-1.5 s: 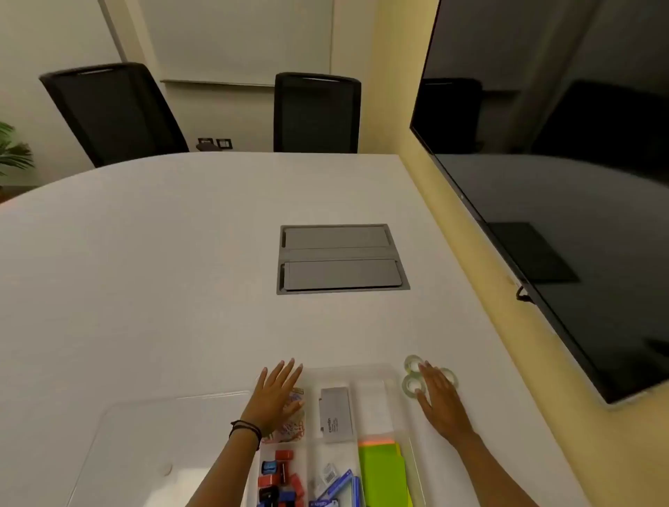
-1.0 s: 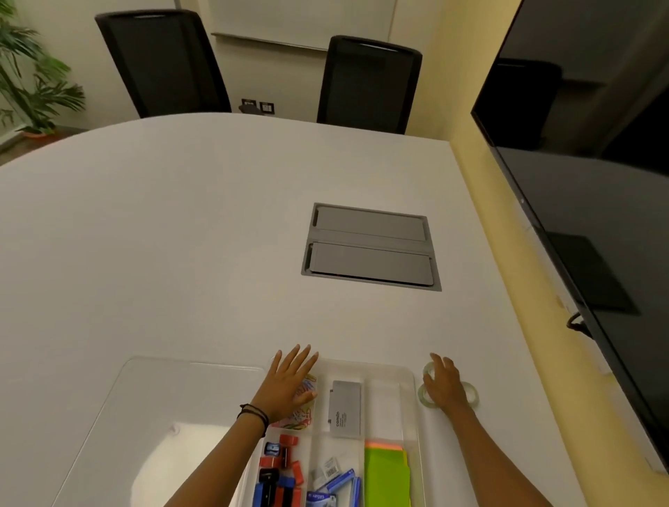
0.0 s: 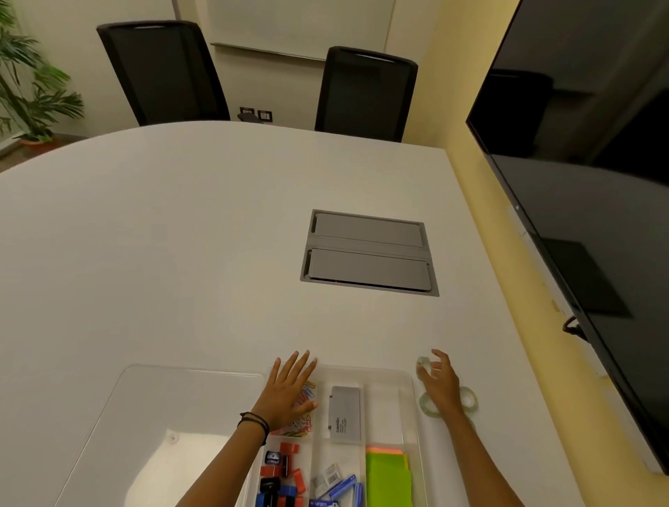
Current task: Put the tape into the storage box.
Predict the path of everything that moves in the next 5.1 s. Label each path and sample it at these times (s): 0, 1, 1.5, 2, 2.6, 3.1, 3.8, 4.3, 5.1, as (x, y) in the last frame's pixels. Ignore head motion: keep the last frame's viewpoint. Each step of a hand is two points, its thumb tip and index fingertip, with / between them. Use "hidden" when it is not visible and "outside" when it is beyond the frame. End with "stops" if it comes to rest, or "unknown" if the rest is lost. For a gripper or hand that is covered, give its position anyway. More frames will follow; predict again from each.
roll of clear tape: (424, 367) (367, 392) stops
roll of clear tape: (430, 405) (430, 405) (425, 404) (421, 404) (432, 383) (378, 404) (384, 414) stops
roll of clear tape: (467, 425) (467, 425) (467, 425) (467, 425) (467, 425) (467, 425) (467, 425) (454, 418) (445, 412)
left hand: (317, 392)/(312, 352) (318, 416)/(296, 339) (312, 405)/(316, 363) (315, 400)/(309, 356) stops
right hand: (416, 366)/(427, 352) (364, 399)/(366, 381) (420, 375)/(411, 367) (424, 417)/(421, 389) (420, 392)/(433, 374) (388, 393)/(372, 381) (387, 392)/(380, 389) (451, 418)/(456, 402) (436, 418)/(447, 399)

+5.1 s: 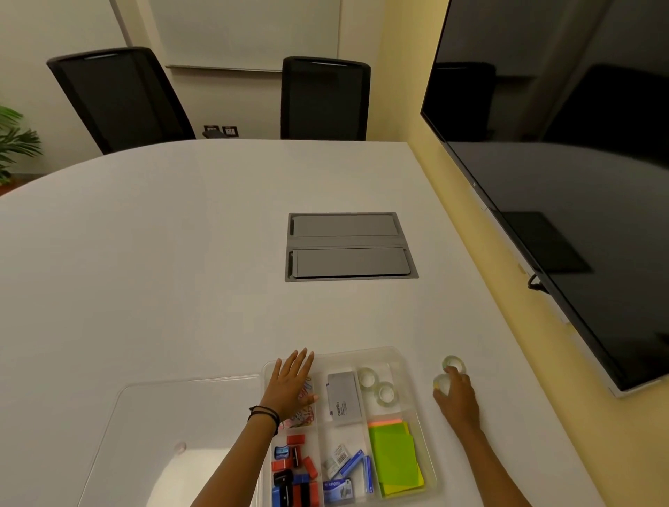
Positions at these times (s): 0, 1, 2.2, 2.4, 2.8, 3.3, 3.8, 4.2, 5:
roll of clear tape: (443, 385) (374, 401) stops
roll of clear tape: (454, 366) (454, 366) (449, 379) (444, 382) (429, 371) (381, 374) (379, 371) stops
right hand: (435, 392)/(444, 372) (367, 408)/(369, 389) (450, 390)/(451, 378) (448, 390)/(438, 363) (424, 379)/(425, 358) (380, 381)/(374, 360) stops

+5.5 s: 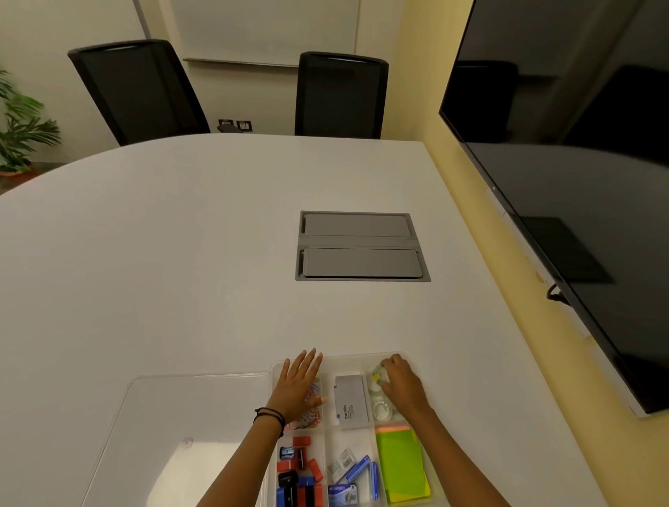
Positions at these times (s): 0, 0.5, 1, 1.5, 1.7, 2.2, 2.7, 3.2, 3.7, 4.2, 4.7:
right hand: (383, 377)/(381, 363) (372, 387)/(373, 364) (375, 388)/(368, 378) (383, 381)/(374, 368) (379, 384)/(374, 367) (398, 382)/(393, 365) (399, 397)/(394, 404) (379, 398)/(390, 398) (395, 401)/(392, 403) stops

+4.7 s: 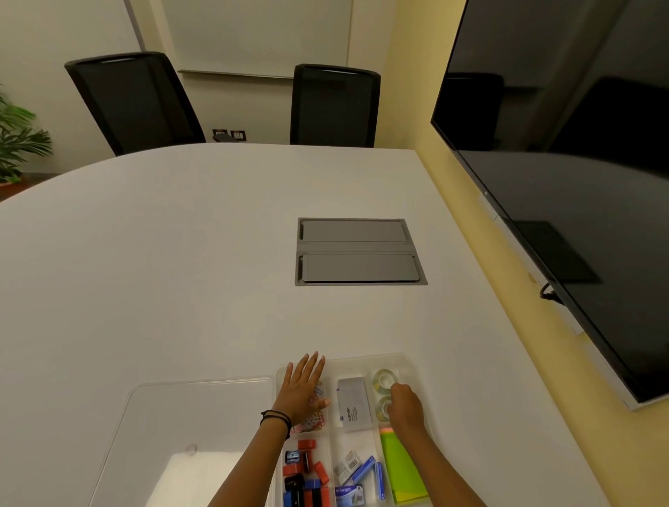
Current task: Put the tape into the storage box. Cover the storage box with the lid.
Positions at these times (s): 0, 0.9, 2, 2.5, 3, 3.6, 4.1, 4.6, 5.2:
clear plastic lid: (191, 448) (191, 448) (195, 452) (193, 442) (193, 380) (302, 338) (354, 334) (383, 408) (360, 419)
left hand: (330, 397)/(321, 355) (204, 406)/(195, 383) (101, 481)/(95, 484) (97, 472)/(98, 449) (111, 407)/(125, 372) (296, 435)/(305, 392) (394, 470)/(412, 419) (286, 373)/(266, 344) (277, 407)/(271, 391)
right hand: (394, 399)/(393, 403) (301, 417)/(290, 404) outside/(218, 479) (226, 472)/(228, 460) (235, 376)/(229, 379) (341, 352)/(357, 323) (430, 359)/(430, 343) (466, 364)/(465, 368) (431, 376)/(436, 373)

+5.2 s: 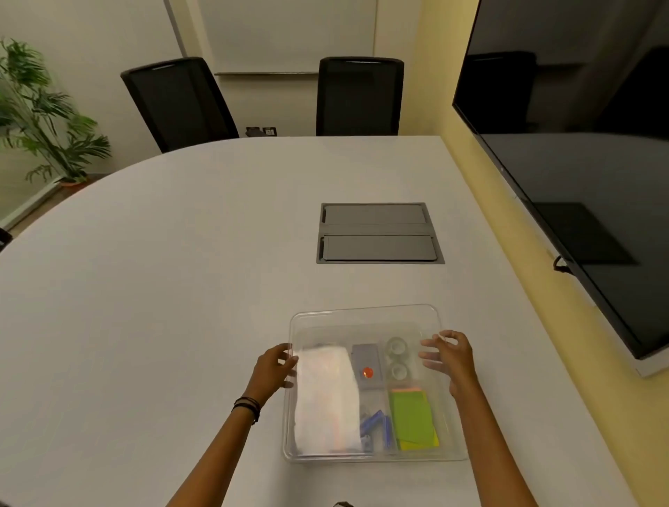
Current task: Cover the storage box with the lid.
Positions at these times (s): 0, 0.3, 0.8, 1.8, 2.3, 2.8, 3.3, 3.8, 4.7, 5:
clear plastic lid: (369, 376) (362, 377) (365, 381) (364, 384) (356, 380) stops
clear compartment storage box: (368, 390) (368, 390) (368, 390) (368, 390) (357, 386) (356, 387) (356, 386) (354, 378) stops
left hand: (294, 359)/(290, 346) (292, 360)/(286, 353) (301, 365)/(292, 360) (294, 382)/(293, 375) (286, 371)/(287, 376) (287, 371)/(286, 375) (286, 372)/(285, 375) (302, 358)/(285, 338) (338, 352)/(334, 327) (337, 354)/(332, 328)
right hand: (435, 337)/(440, 335) (427, 352)/(429, 341) (426, 354)/(429, 342) (439, 373)/(436, 390) (419, 370)/(421, 380) (419, 369)/(420, 382) (419, 370)/(421, 383) (383, 354)/(389, 332) (351, 353)/(350, 327) (350, 356)/(350, 330)

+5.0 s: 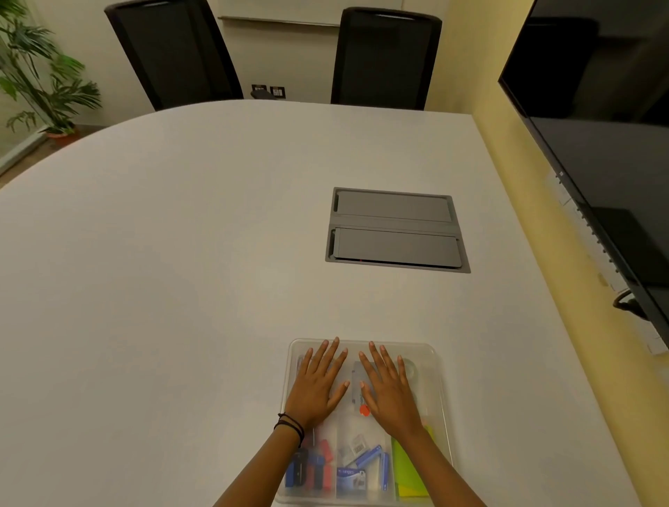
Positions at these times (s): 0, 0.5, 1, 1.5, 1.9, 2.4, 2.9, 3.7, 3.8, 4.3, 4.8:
clear plastic lid: (364, 414) (365, 414) (366, 414) (366, 414) (365, 415) (366, 403) (365, 396) stops
left hand: (348, 381)/(343, 346) (349, 379)/(344, 346) (349, 372)/(344, 344) (341, 334)/(329, 339) (333, 325)/(322, 345) (327, 317)/(321, 338) (325, 312)/(319, 331) (280, 372)/(275, 357) (279, 389)/(276, 378) (291, 419)/(283, 399) (355, 462)/(352, 408)
right hand: (362, 382)/(363, 351) (363, 380)/(363, 349) (368, 372)/(368, 348) (372, 338)/(380, 347) (377, 329)/(388, 351) (411, 322)/(417, 338) (421, 312)/(422, 332) (440, 405)/(442, 417) (442, 416)/(441, 432) (443, 429)/(443, 446) (444, 429)/(444, 449)

